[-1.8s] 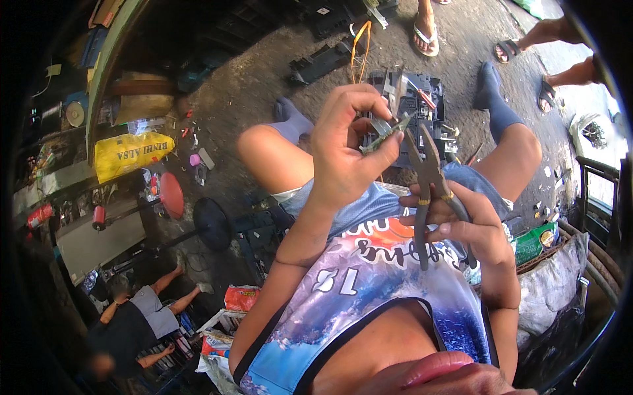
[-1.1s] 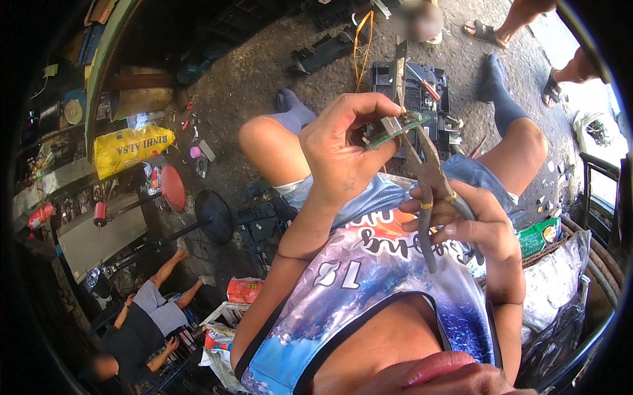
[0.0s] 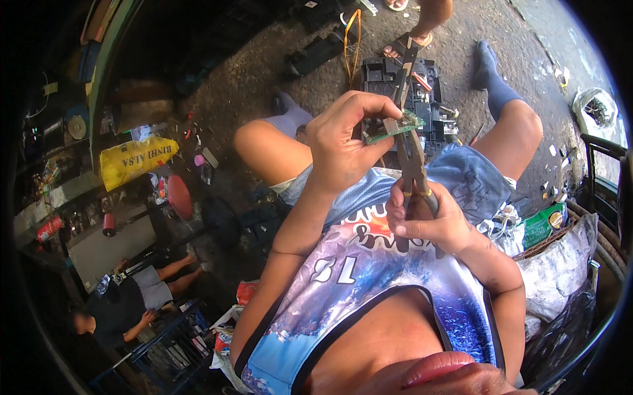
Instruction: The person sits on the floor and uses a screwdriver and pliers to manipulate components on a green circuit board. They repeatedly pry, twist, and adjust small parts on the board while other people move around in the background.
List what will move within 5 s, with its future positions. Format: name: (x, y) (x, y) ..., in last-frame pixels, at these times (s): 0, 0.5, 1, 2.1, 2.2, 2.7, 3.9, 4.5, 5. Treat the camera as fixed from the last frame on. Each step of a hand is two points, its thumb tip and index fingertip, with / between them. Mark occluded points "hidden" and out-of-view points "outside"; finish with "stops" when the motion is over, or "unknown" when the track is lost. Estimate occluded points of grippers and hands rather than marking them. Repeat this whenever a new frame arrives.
pliers with gray and yellow handles: (414, 173) (421, 147) (396, 127) (373, 104) (370, 103) (324, 91) (314, 92) (312, 104) (329, 106)
green circuit board with metal bracket: (394, 126) (414, 99) (398, 91) (386, 72) (382, 69) (338, 48) (378, 61) (373, 81) (396, 87)
screwdriver with red and gray handle: (417, 77) (417, 77) (417, 77) (417, 77) (417, 77) hidden (470, 33) (457, 54) (484, 40)
left hand: (394, 128)/(390, 110) (382, 157)/(361, 124) (402, 188)/(385, 152) (379, 129)/(368, 113) (376, 127)/(365, 112) (315, 103)/(307, 86) (265, 104)/(257, 82) (264, 116)/(258, 92) (274, 125)/(274, 98)
right hand: (396, 235)/(397, 204) (392, 184)/(398, 166) (375, 140)/(381, 138) (351, 127)/(364, 103) (351, 128)/(362, 101) (412, 78)/(422, 72) (470, 37)/(457, 61) (444, 95)/(457, 110) (467, 71)/(473, 90)

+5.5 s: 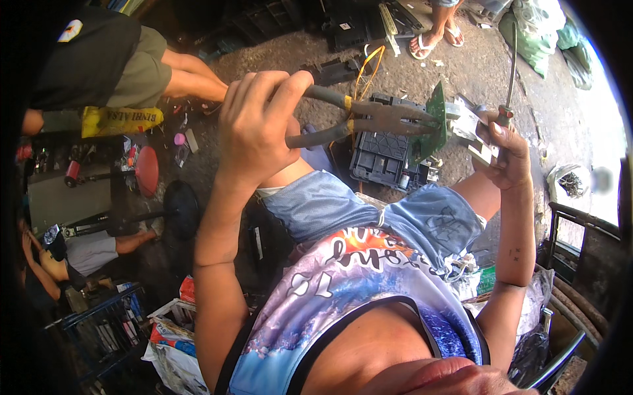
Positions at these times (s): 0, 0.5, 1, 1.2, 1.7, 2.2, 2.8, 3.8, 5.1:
pliers with gray and yellow handles: (364, 116) (362, 121) (363, 136) (366, 147) (360, 157) (346, 53) (347, 59) (361, 57) (281, 139)
green circuit board with metal bracket: (433, 123) (437, 122) (437, 124) (438, 132) (456, 75) (432, 89) (406, 105) (419, 68) (367, 77)
screwdriver with red and gray handle: (508, 102) (521, 107) (535, 108) (541, 112) (516, 88) (512, 98) (481, 94) (436, 106) (414, 126)
left hand: (285, 111)/(308, 79) (292, 116)/(312, 94) (322, 140)/(336, 121) (334, 155)/(348, 135) (331, 183)/(351, 169) (408, 121)/(390, 97) (390, 101)/(376, 87) (399, 73)/(378, 57) (338, 92)/(314, 83)
right hand: (494, 122)/(484, 136) (496, 129)/(490, 138) (495, 140)/(492, 134) (497, 151)/(494, 134) (490, 110)/(498, 105) (481, 115)/(484, 123) (451, 113)/(460, 124) (427, 118)/(411, 120) (365, 152)/(365, 147)

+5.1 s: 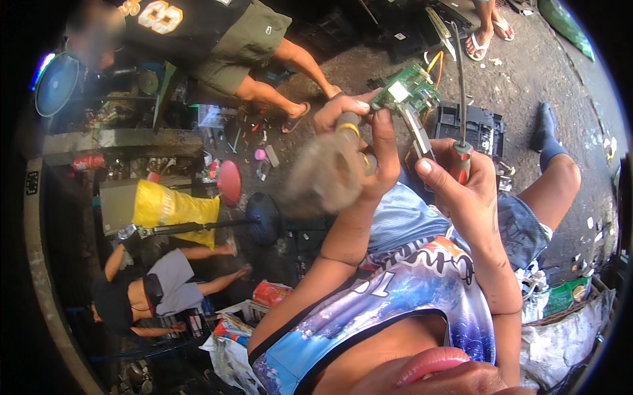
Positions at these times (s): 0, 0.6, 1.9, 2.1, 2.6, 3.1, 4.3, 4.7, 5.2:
pliers with gray and yellow handles: (336, 156) (328, 137) (283, 135) (302, 147) (329, 106) (320, 84) (383, 98) (417, 106) (431, 131)
green circuit board with metal bracket: (408, 91) (401, 104) (402, 115) (402, 119) (407, 112) (414, 118) (409, 148) (462, 166) (460, 194)
screwdriver with red and gray handle: (463, 133) (450, 130) (474, 138) (486, 128) (476, 140) (489, 138) (526, 114) (489, 135) (473, 178)
left hand: (383, 109)/(359, 103) (378, 114)/(356, 104) (383, 133)/(353, 101) (387, 134)/(358, 104) (394, 123)/(373, 103) (400, 127)/(378, 96) (396, 141)/(388, 119) (451, 150)/(441, 139) (458, 177)/(450, 164)
right hand: (415, 164)/(419, 158) (423, 148)/(429, 160) (438, 164)/(437, 169) (450, 161)/(449, 171) (445, 159)/(457, 171) (460, 158)/(468, 169) (505, 151)/(531, 155) (455, 170)/(475, 137) (460, 192)/(471, 183)

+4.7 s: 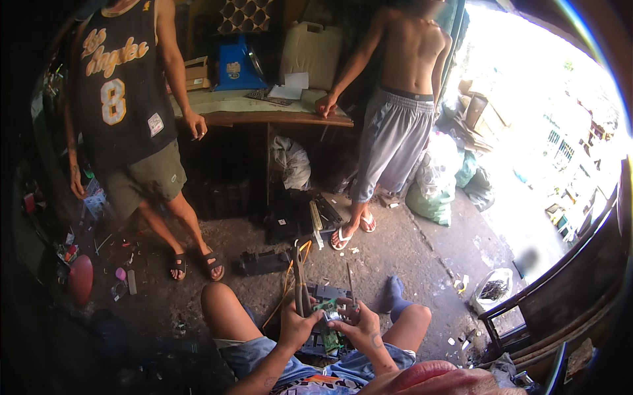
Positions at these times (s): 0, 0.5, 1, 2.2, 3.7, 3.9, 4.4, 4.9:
pliers with gray and yellow handles: (300, 279) (305, 299) (320, 323) (321, 320) hidden (326, 308) (331, 316) (306, 288)
green circuit board with metal bracket: (331, 321) (329, 342) (336, 357) hidden (352, 316) (370, 283) (371, 283) (355, 316)
screwdriver with red and gray handle: (353, 298) (340, 329) (347, 337) (355, 338) hidden (417, 317) (406, 299) (408, 285)
left hand: (322, 311)/(314, 304) (327, 331)/(319, 323) (332, 350)/(327, 343) (333, 351)/(330, 342) (319, 338)/(315, 331) (315, 348)/(320, 340) (312, 350)/(326, 329) (321, 324)/(316, 301)
right hand: (328, 323)/(341, 301) (331, 340)/(338, 333) (343, 353)/(351, 350) (334, 356)/(351, 357) (370, 314)/(377, 317) (381, 295)/(399, 305) (381, 291)/(396, 293) (371, 307)/(392, 306)

